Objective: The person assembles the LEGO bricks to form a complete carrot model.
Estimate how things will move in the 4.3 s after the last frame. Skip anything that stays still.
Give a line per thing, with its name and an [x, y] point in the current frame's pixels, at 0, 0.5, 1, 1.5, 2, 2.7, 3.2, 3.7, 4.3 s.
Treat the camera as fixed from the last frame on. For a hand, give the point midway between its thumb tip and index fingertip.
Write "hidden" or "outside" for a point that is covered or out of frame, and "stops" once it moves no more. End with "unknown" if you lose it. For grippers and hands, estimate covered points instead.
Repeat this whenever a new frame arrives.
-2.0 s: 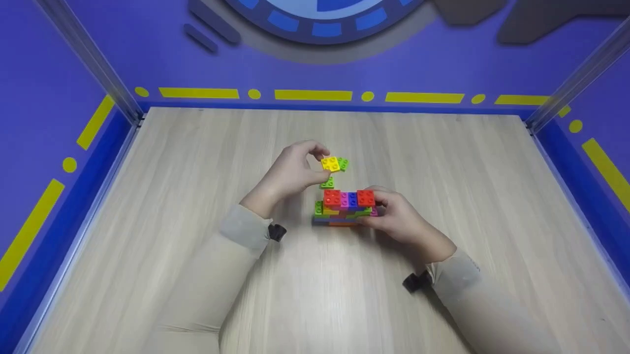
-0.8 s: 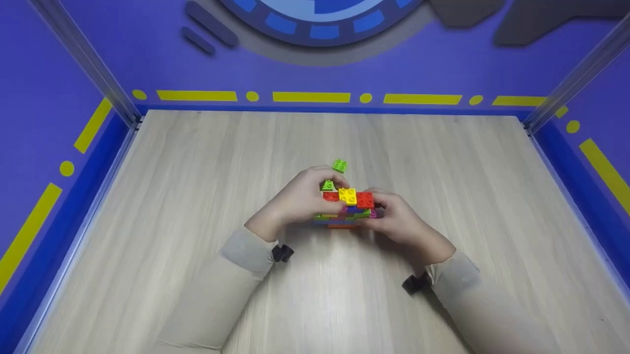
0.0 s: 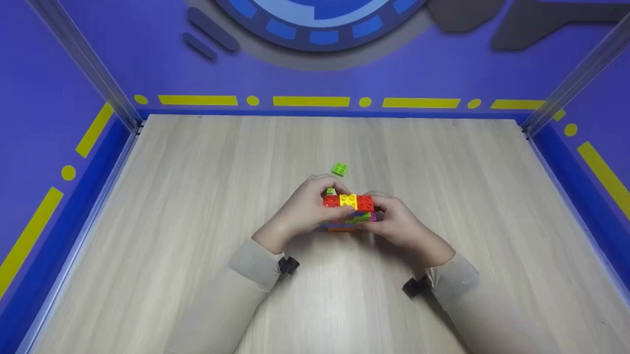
lime green LEGO brick: [331, 192] [331, 192] [331, 192] [331, 192] [331, 192] [326, 188] [321, 189] [317, 181] [314, 174]
left hand: [355, 206] [354, 208] [354, 209] [348, 196] [326, 178] [329, 194] [327, 194] [324, 186] [322, 179]

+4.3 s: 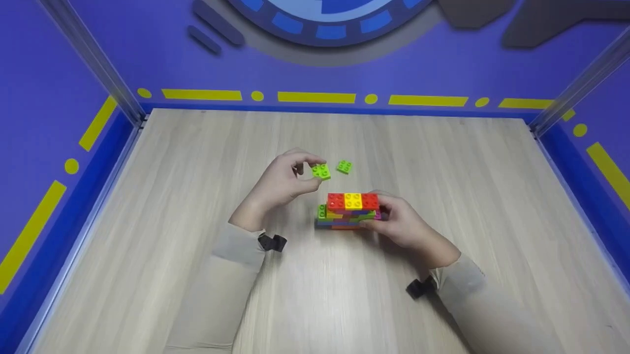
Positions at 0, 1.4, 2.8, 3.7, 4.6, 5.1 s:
multicolored LEGO carrot model: [349, 211] [350, 211] [350, 212] [348, 207] [340, 197] [340, 197]
yellow LEGO brick: [353, 201] [353, 201] [353, 201] [351, 197] [342, 187] [342, 186]
lime green LEGO brick: [321, 171] [330, 197] [329, 197] [327, 195] [318, 185] [317, 185]
left hand: [327, 177] [334, 204] [334, 206] [337, 215] [331, 204] [330, 204]
right hand: [361, 217] [360, 217] [360, 216] [360, 211] [355, 167] [346, 173]

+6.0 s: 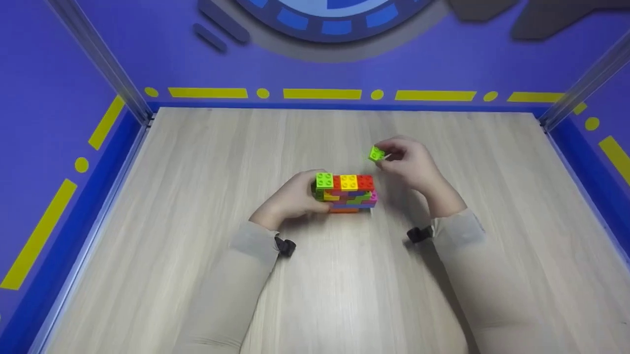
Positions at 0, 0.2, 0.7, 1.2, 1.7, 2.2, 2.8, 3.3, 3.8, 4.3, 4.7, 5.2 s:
multicolored LEGO carrot model: [346, 194] [346, 194] [346, 194] [346, 194] [347, 194] [346, 195] [348, 194] [347, 194] [347, 181] [349, 164] stops
yellow LEGO brick: [348, 182] [348, 182] [348, 182] [348, 182] [349, 182] [348, 182] [348, 182] [348, 182] [348, 164] [350, 142] [350, 138] [345, 141]
lime green LEGO brick: [324, 181] [324, 180] [324, 180] [323, 180] [324, 180] [324, 180] [323, 180] [324, 180] [324, 160] [326, 138] stops
lime green LEGO brick: [377, 154] [381, 161] [381, 171] [375, 178] [375, 181] [374, 180] [373, 180] [374, 180] [373, 160] [374, 138] [371, 134] [366, 137]
left hand: [338, 200] [337, 201] [337, 200] [338, 199] [338, 200] [338, 201] [337, 198] [324, 201] [324, 188] [324, 172] stops
right hand: [380, 159] [383, 166] [383, 175] [376, 184] [376, 185] [373, 186] [372, 187] [373, 197] [375, 187] [379, 170] [379, 166] [375, 168]

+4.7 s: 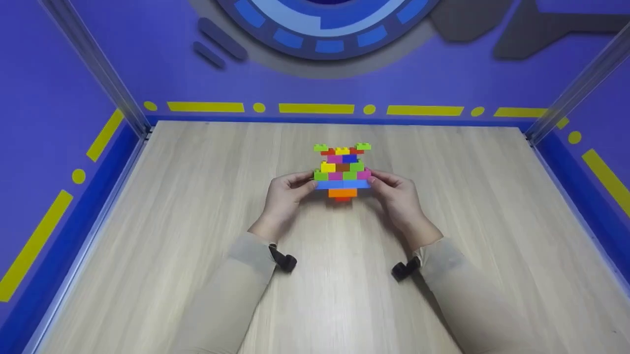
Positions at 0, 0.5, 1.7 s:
lime green LEGO brick: [363, 147] [358, 149] [357, 160]

